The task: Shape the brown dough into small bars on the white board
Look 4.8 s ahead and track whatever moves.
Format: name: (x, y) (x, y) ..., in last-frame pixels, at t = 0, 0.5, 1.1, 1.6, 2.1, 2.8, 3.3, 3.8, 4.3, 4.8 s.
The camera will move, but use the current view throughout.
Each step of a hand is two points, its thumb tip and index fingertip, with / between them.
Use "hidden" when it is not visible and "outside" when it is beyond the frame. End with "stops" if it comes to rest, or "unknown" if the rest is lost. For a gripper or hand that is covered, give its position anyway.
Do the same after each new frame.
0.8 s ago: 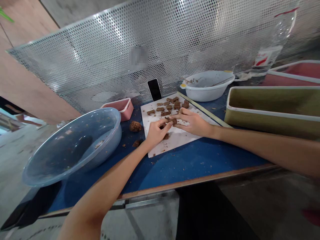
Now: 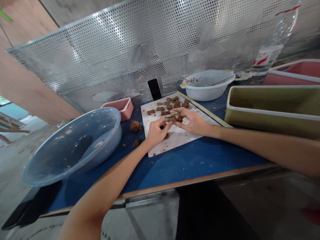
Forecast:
right hand: (174, 124)/(170, 113) (175, 123)/(176, 121) (174, 122)/(175, 120) (174, 124)/(172, 117) (174, 125)/(171, 119) (174, 127)/(169, 115) (175, 126)/(168, 118) (179, 123)/(170, 119) (178, 125)/(169, 121) (179, 123)/(174, 122)

